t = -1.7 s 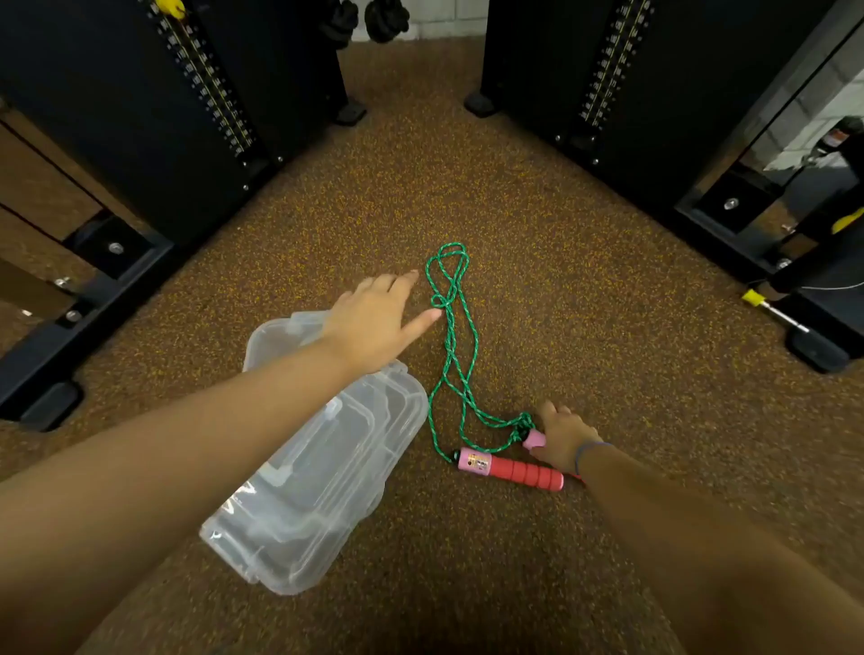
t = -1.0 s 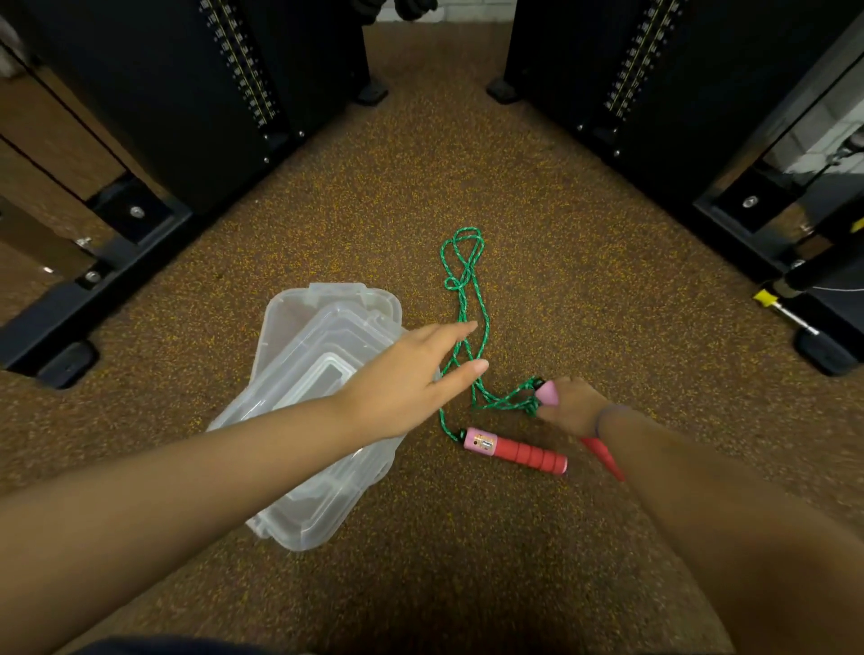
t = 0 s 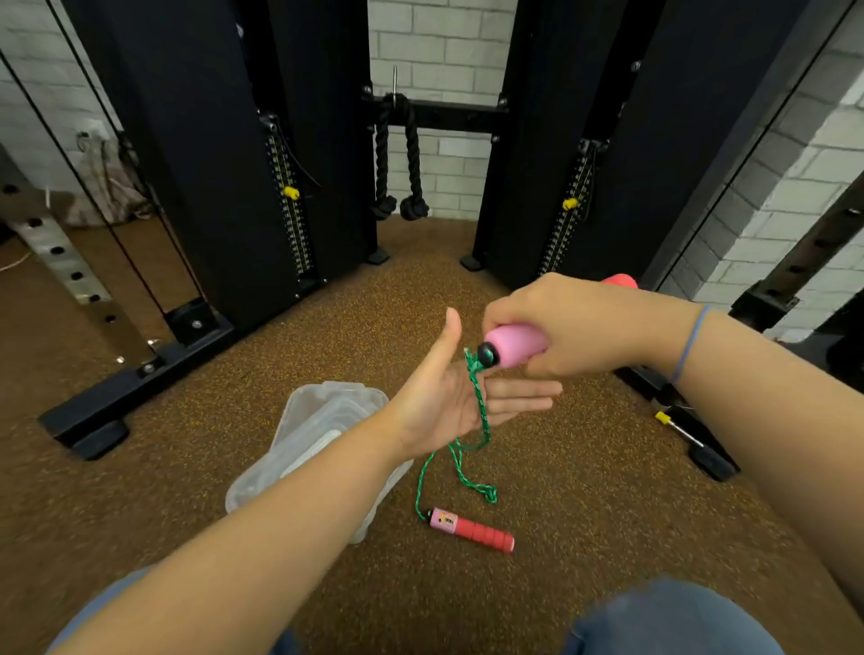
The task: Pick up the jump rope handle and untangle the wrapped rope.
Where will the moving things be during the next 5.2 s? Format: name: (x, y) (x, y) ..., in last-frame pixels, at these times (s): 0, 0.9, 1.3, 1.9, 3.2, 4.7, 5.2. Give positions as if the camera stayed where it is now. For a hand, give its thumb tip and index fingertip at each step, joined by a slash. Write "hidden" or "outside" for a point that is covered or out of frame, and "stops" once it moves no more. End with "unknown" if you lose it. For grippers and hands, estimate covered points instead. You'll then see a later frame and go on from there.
green jump rope with red and pink handles: (482, 405) (472, 403) (465, 393) (430, 431) (374, 354) (412, 406) (382, 379)
left hand: (455, 313)/(543, 357) (410, 282)/(479, 294) (432, 321)/(450, 308) (445, 317)/(454, 332) (297, 262)/(343, 265) (468, 349)/(482, 334) (413, 299)/(419, 272)
right hand: (516, 368)/(489, 350) (456, 342)/(439, 328) (451, 331)/(440, 314) (441, 338)/(452, 296) (440, 412)/(443, 437) (446, 303)/(440, 344) (419, 389)/(403, 395)

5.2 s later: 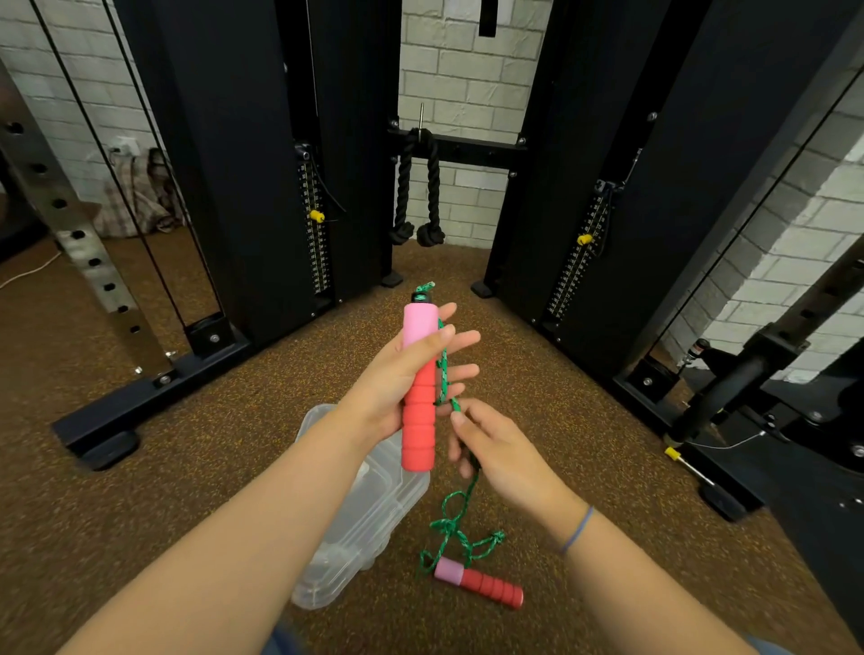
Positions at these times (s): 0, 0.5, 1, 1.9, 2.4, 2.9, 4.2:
green jump rope with red and pink handles: (420, 405) (427, 412) (451, 434) (436, 429) (433, 425) (432, 410) (469, 441)
left hand: (457, 330)/(459, 304) (465, 367)/(466, 310) (505, 374)/(521, 369) (476, 365)/(541, 393) (478, 400)/(515, 347) (470, 376)/(496, 319) (523, 407)/(529, 391)
right hand: (453, 416)/(438, 421) (457, 438)/(464, 439) (486, 419)/(506, 404) (507, 366)/(482, 377) (484, 380)/(470, 387) (480, 405)/(467, 411) (509, 418)/(512, 394)

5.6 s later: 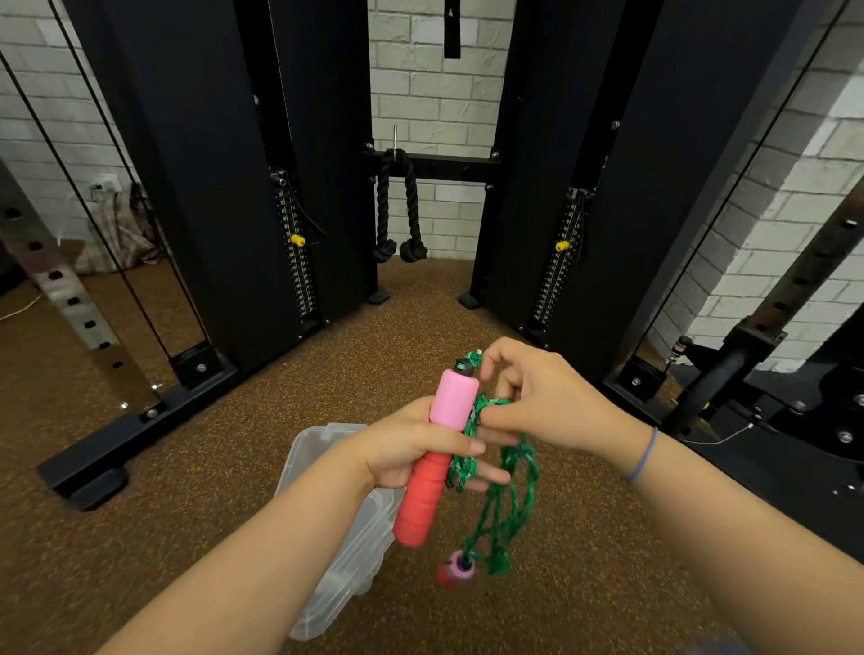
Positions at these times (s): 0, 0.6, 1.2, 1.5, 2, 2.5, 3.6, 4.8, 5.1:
green jump rope with red and pink handles: (435, 466) (429, 451) (364, 387) (377, 408) (415, 447) (433, 457) (393, 401) (414, 394) (412, 389)
left hand: (484, 452)/(508, 420) (478, 435)/(505, 374) (380, 357)/(375, 295) (400, 389)/(395, 313) (462, 438)/(480, 387) (487, 444)/(521, 412) (413, 374)/(407, 296) (411, 414)/(433, 387) (405, 410)/(415, 398)
right hand: (486, 414)/(483, 385) (474, 413)/(464, 411) (466, 442)/(468, 475) (453, 459)/(439, 468) (458, 406)/(461, 421) (473, 397)/(480, 398) (433, 395)/(430, 419) (455, 434)/(423, 406) (476, 391)/(474, 388)

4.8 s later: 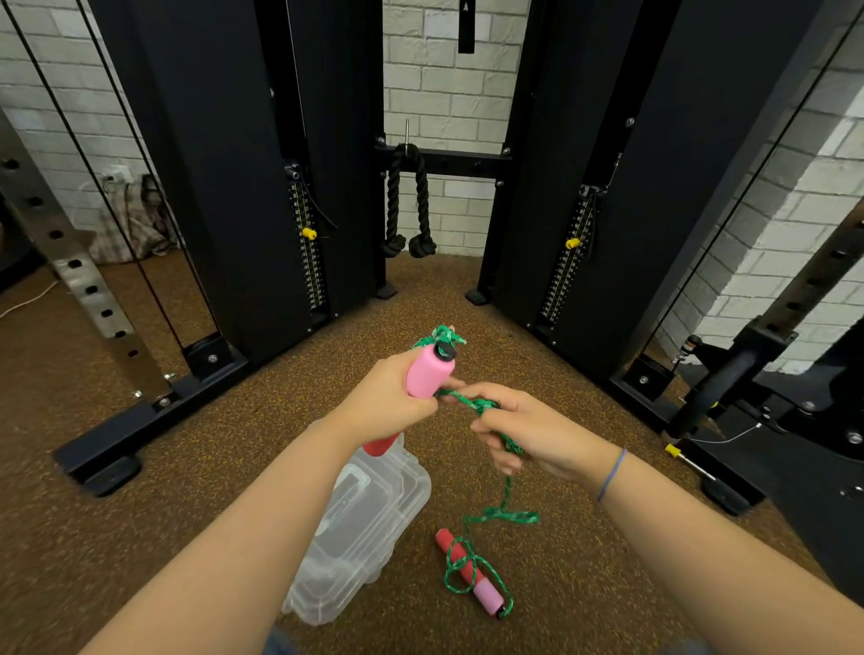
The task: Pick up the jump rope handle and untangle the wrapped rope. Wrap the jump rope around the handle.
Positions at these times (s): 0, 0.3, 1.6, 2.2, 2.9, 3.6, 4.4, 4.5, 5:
green jump rope with red and pink handles: (432, 385) (430, 380) (393, 410) (394, 423) (361, 351) (401, 362) (377, 424) stops
left hand: (429, 405)/(451, 378) (422, 400)/(433, 389) (423, 390)/(428, 349) (420, 390)/(433, 351) (350, 338)/(344, 320) (217, 345)/(193, 338) (430, 377)/(415, 404) (439, 383)/(423, 409) (434, 369)/(423, 400)
right hand: (472, 425)/(441, 397) (493, 383)/(490, 380) (473, 361)/(463, 349) (456, 386)/(451, 382) (511, 384)/(554, 411) (606, 394)/(647, 418) (425, 404)/(427, 365) (421, 406)/(416, 362) (450, 389)/(436, 379)

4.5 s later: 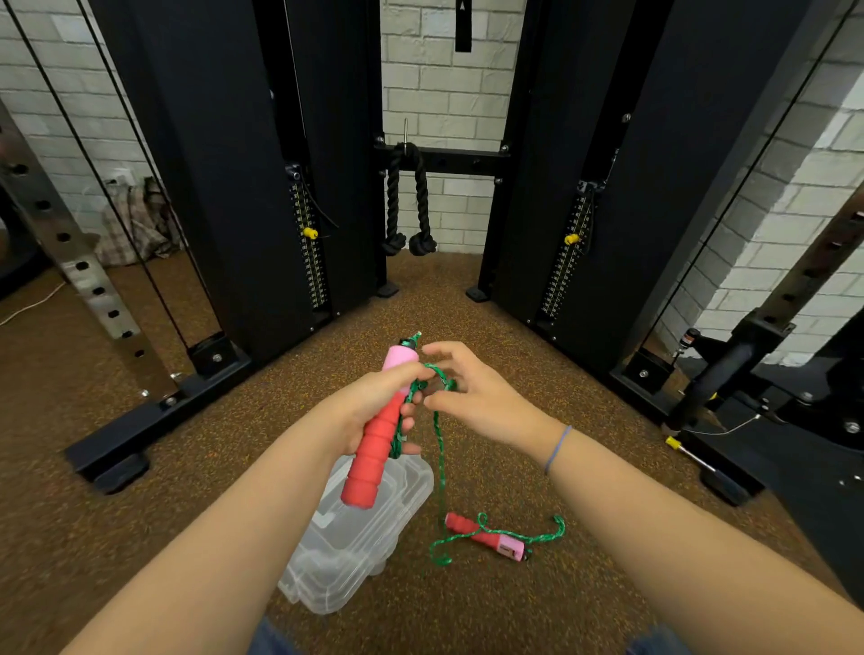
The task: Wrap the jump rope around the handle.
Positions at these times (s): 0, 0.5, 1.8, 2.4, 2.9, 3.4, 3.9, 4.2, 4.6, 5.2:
green jump rope with red and pink handles: (386, 421) (381, 419) (399, 418) (395, 396) (400, 403) (401, 390) (407, 395) (405, 397) (396, 403) (407, 416)
left hand: (439, 376)/(424, 401) (435, 361)/(424, 392) (427, 368)/(480, 364) (416, 351)/(474, 318) (423, 361)/(479, 331) (420, 347)/(454, 318) (422, 350)/(459, 329) (420, 350)/(457, 326) (417, 353)/(450, 326) (431, 383)/(447, 336)
right hand: (422, 398)/(417, 356) (450, 381)/(437, 372) (451, 415)/(424, 425) (442, 389)/(446, 389) (433, 393)/(421, 403) (456, 377)/(466, 327) (428, 397)/(433, 385) (422, 395)/(435, 392) (425, 416)/(443, 417) (424, 433)/(444, 430)

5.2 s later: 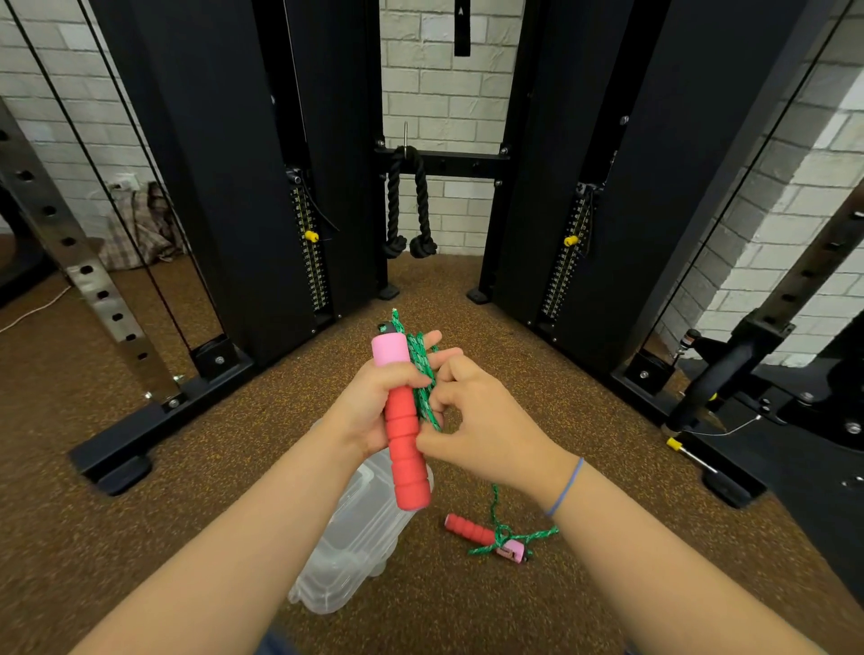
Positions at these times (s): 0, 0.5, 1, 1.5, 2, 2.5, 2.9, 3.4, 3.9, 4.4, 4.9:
green jump rope with red and pink handles: (404, 416) (385, 395) (395, 409) (384, 392) (395, 430) (405, 428) (398, 410) (392, 416) (412, 436) (399, 419) (382, 395)
left hand: (428, 383)/(444, 337) (401, 379)/(435, 324) (414, 394)/(442, 341) (403, 374)/(415, 323) (420, 441)/(448, 396) (453, 414)/(497, 395) (429, 364)/(475, 340) (420, 403)/(451, 351) (459, 405)/(456, 423) (444, 371)/(472, 367) (407, 360)/(439, 321)
right hand: (420, 433)/(440, 430) (447, 373)/(436, 365) (419, 444)/(412, 470) (445, 452)/(425, 459) (490, 405)/(424, 345) (475, 351)/(476, 336) (436, 435)/(413, 418) (476, 459)/(423, 464) (488, 371)/(491, 379) (454, 388)/(441, 386) (431, 460)/(400, 448)

